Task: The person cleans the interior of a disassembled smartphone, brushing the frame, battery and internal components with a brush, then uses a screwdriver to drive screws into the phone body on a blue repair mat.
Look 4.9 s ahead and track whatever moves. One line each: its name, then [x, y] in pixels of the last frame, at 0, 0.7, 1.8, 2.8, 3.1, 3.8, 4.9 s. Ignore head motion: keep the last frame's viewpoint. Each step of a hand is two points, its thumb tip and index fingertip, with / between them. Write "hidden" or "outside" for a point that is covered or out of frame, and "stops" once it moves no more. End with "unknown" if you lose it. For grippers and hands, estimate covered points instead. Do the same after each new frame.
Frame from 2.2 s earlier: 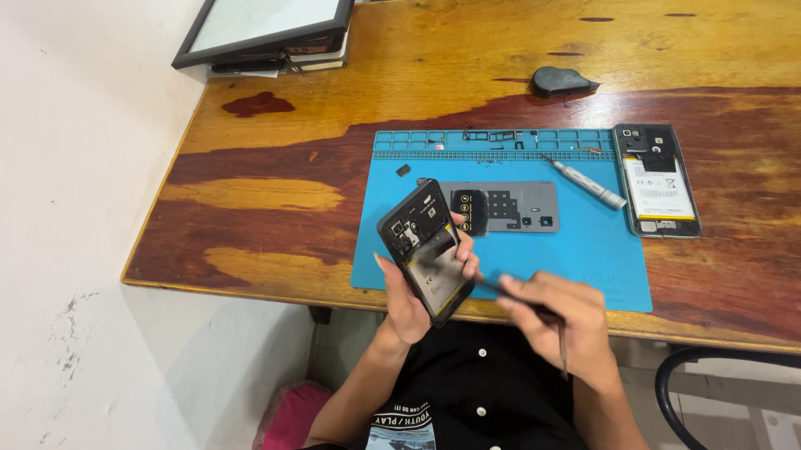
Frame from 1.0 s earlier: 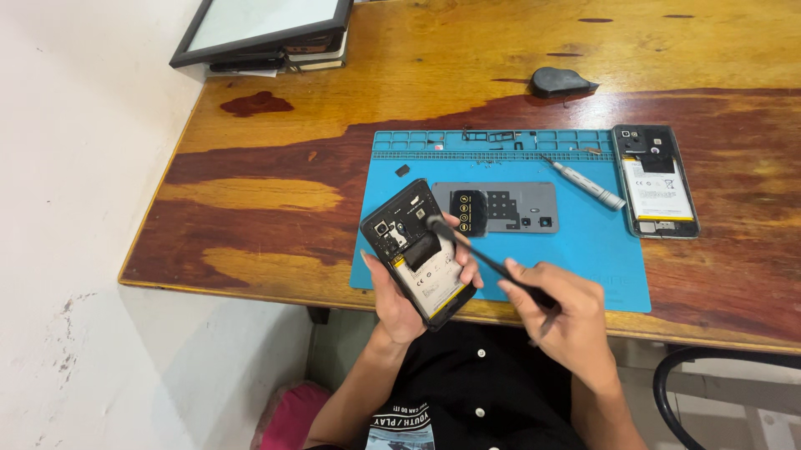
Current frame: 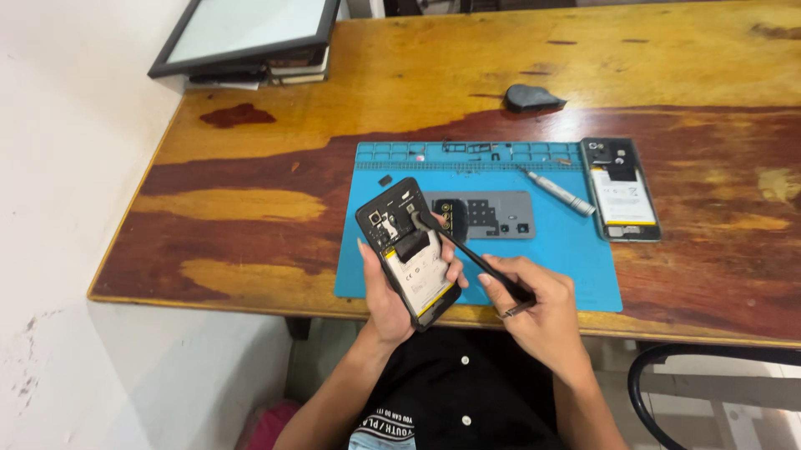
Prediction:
opened black smartphone with exposed battery: [408, 254] [408, 252] [356, 242] [441, 273] [435, 272] [439, 273] [456, 274]
black cleaning brush: [473, 257] [461, 265] [452, 290] [565, 227] [560, 219] stops
thin metal pry tool: [517, 309] [504, 307] [487, 319] [574, 244] [529, 280] [516, 289] [515, 275]
left hand: [352, 243]/[440, 221] [350, 237]/[435, 218] [296, 259]/[340, 201] [452, 309]/[413, 241] [423, 309]/[399, 243] [415, 309]/[409, 238] [465, 241]/[458, 177]
right hand: [484, 277]/[487, 259] [476, 282]/[477, 262] [476, 306]/[470, 285] [572, 246]/[579, 229] [523, 273]/[529, 251] [509, 280]/[518, 265] [514, 279]/[521, 257]

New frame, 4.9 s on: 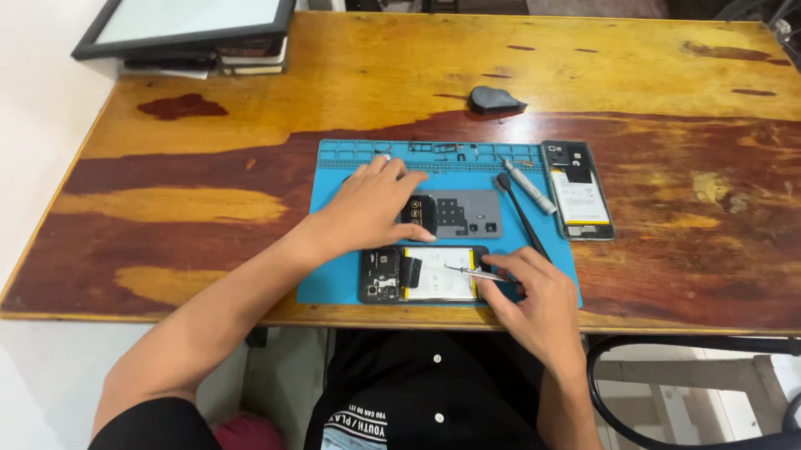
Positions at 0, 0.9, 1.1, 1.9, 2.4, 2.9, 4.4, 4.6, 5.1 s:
opened black smartphone with exposed battery: [423, 275] [431, 270] [431, 270] [425, 254] stops
thin metal pry tool: [479, 274] [462, 302] [470, 301] [502, 260] [472, 223] [461, 222] stops
gray phone back cover: [444, 214] [303, 153] [301, 158] [294, 157] stops
silver precision screwdriver: [529, 186] [529, 186] [529, 186] [529, 186] [529, 186] [529, 186] [642, 189] [608, 209] [629, 208]
left hand: [431, 242]/[423, 177] [302, 144]/[272, 148] [308, 140]/[261, 119] [388, 292]/[388, 227] [411, 183]/[408, 164] [421, 176]/[411, 174] [452, 235]/[442, 230] [454, 255]/[448, 244] [454, 260]/[449, 248]
right hand: [479, 278]/[486, 256] [462, 305]/[482, 244] [468, 303]/[483, 246] [489, 269]/[506, 246] [487, 244]/[489, 217] [534, 254]/[560, 237] [610, 172]/[643, 180] [551, 215]/[614, 217] [579, 211]/[613, 202]

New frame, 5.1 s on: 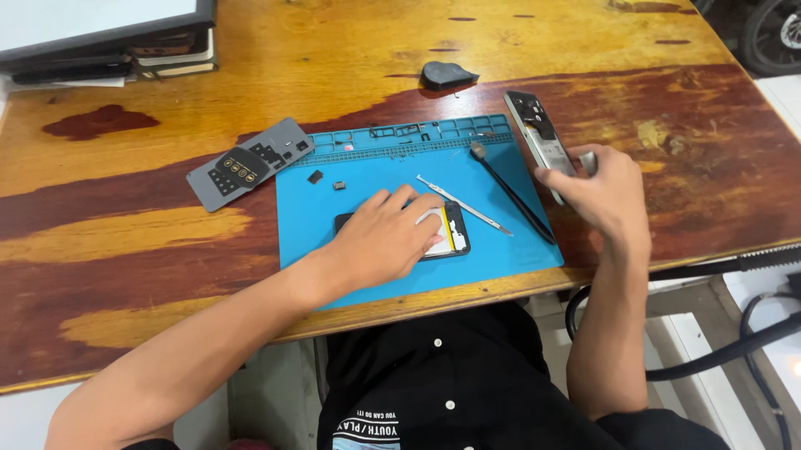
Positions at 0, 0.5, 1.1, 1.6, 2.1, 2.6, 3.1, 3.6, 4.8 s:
opened black smartphone with exposed battery: [428, 235] [401, 216] [397, 221] [394, 214] [391, 207] stops
silver precision screwdriver: [587, 162] [497, 251] [455, 261] [461, 259] [457, 258] [457, 265] [464, 283] [467, 288] [506, 220]
opened gray-edged smartphone with exposed battery: [541, 143] [445, 271] [405, 282] [398, 273] [392, 265] stops
left hand: [434, 241]/[427, 230] [402, 171]/[389, 178] [393, 174]/[378, 187] [385, 174]/[372, 186] [390, 170]/[375, 181] [396, 181]/[399, 181] [396, 181]/[399, 178] [396, 184]/[399, 179] [429, 186]/[426, 216]
right hand: [542, 173]/[569, 160] [490, 313]/[465, 240] [452, 312]/[416, 249] [439, 301]/[434, 239] [432, 294]/[431, 246] [433, 293]/[434, 253] [430, 295]/[452, 272] [432, 296]/[464, 281] [485, 231]/[488, 223]

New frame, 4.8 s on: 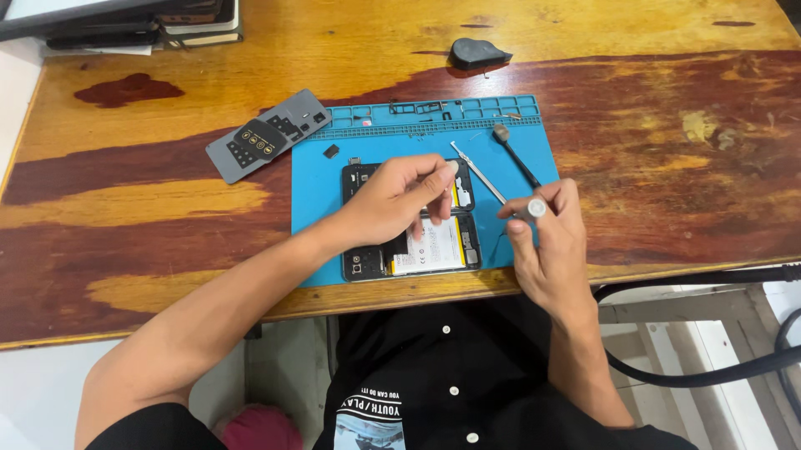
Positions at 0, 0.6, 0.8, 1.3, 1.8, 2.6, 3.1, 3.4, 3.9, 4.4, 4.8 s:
silver precision screwdriver: [528, 211] [524, 229] [518, 228] [518, 230] [521, 233] [514, 201] [507, 204] [503, 201] [493, 200] [502, 189] [502, 193]
left hand: [449, 171]/[444, 202] [455, 176]/[444, 209] [456, 180]/[443, 211] [454, 181]/[443, 213] [460, 200]/[448, 219] [472, 261]/[465, 215] [470, 263]/[465, 215] [471, 262]/[470, 212] [460, 217]/[461, 182] [405, 134]/[405, 132] [415, 147]/[415, 142]
right hand: [505, 221]/[509, 213] [520, 229]/[533, 218] [512, 228]/[527, 217] [513, 227]/[526, 217] [509, 232]/[529, 215] [492, 201]/[528, 168] [485, 204]/[522, 173] [481, 203]/[519, 170] [485, 213]/[501, 180] [484, 208]/[521, 166] [481, 206]/[518, 168]

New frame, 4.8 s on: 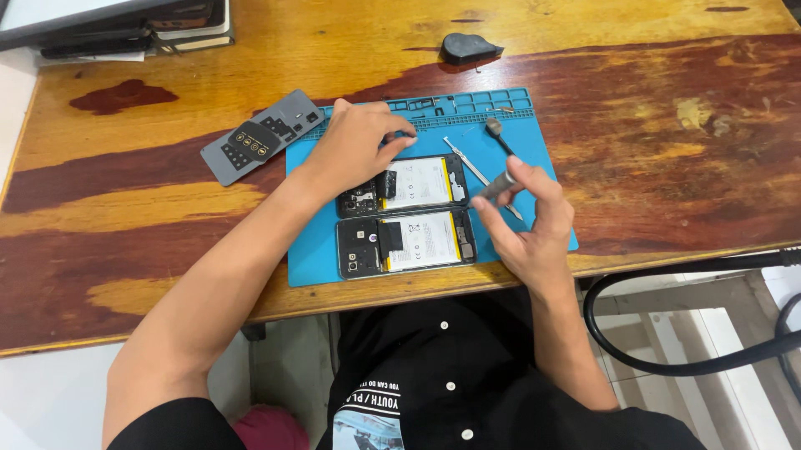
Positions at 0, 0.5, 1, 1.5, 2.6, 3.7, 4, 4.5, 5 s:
silver precision screwdriver: [497, 186] [498, 188] [521, 196] [509, 212] [506, 210] [518, 208] [510, 214] [505, 211] [502, 209]
left hand: [410, 144]/[410, 138] [409, 135]/[403, 133] [430, 165]/[422, 180] [444, 180]/[435, 203] [447, 203]/[443, 201] [446, 209]/[440, 203] [442, 175]/[440, 186] stops
right hand: [477, 200]/[512, 161] [484, 196]/[514, 157] [514, 197]/[574, 189] [507, 216]/[563, 213] [499, 214]/[546, 206] [514, 209]/[575, 200] [500, 217]/[555, 216] [495, 216]/[551, 212] [494, 216]/[549, 210]

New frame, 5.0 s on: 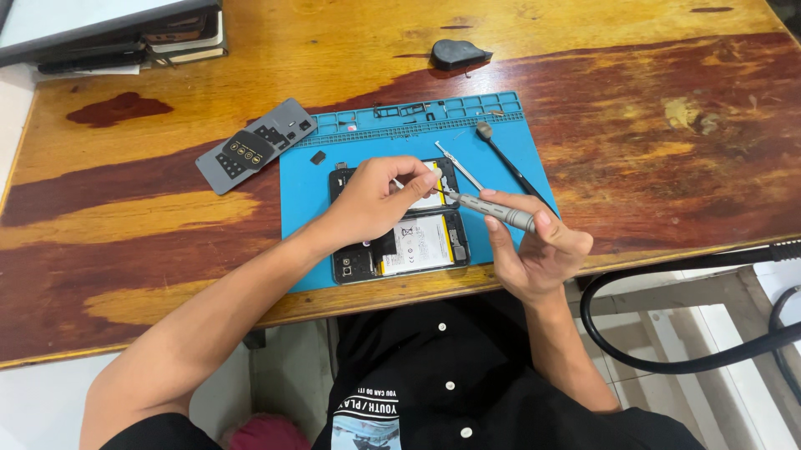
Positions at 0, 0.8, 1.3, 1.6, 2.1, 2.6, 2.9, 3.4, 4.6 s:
silver precision screwdriver: [494, 211] [506, 200] [502, 202] [500, 203] [482, 211] [478, 210] [475, 211] [476, 209] [464, 213]
left hand: [436, 177]/[435, 191] [390, 206]/[394, 200] [378, 222]/[387, 219] [371, 212]/[386, 221] [367, 208]/[384, 205] [386, 213]/[389, 219] [379, 217]/[384, 220] [387, 216]/[391, 212] [388, 232]/[389, 220]
right hand: [488, 218]/[540, 211] [498, 205]/[549, 199] [494, 208]/[544, 200] [492, 208]/[540, 201] [478, 220]/[522, 207] [475, 218]/[519, 205] [473, 220]/[516, 205] [473, 219]/[515, 203] [464, 225]/[499, 206]

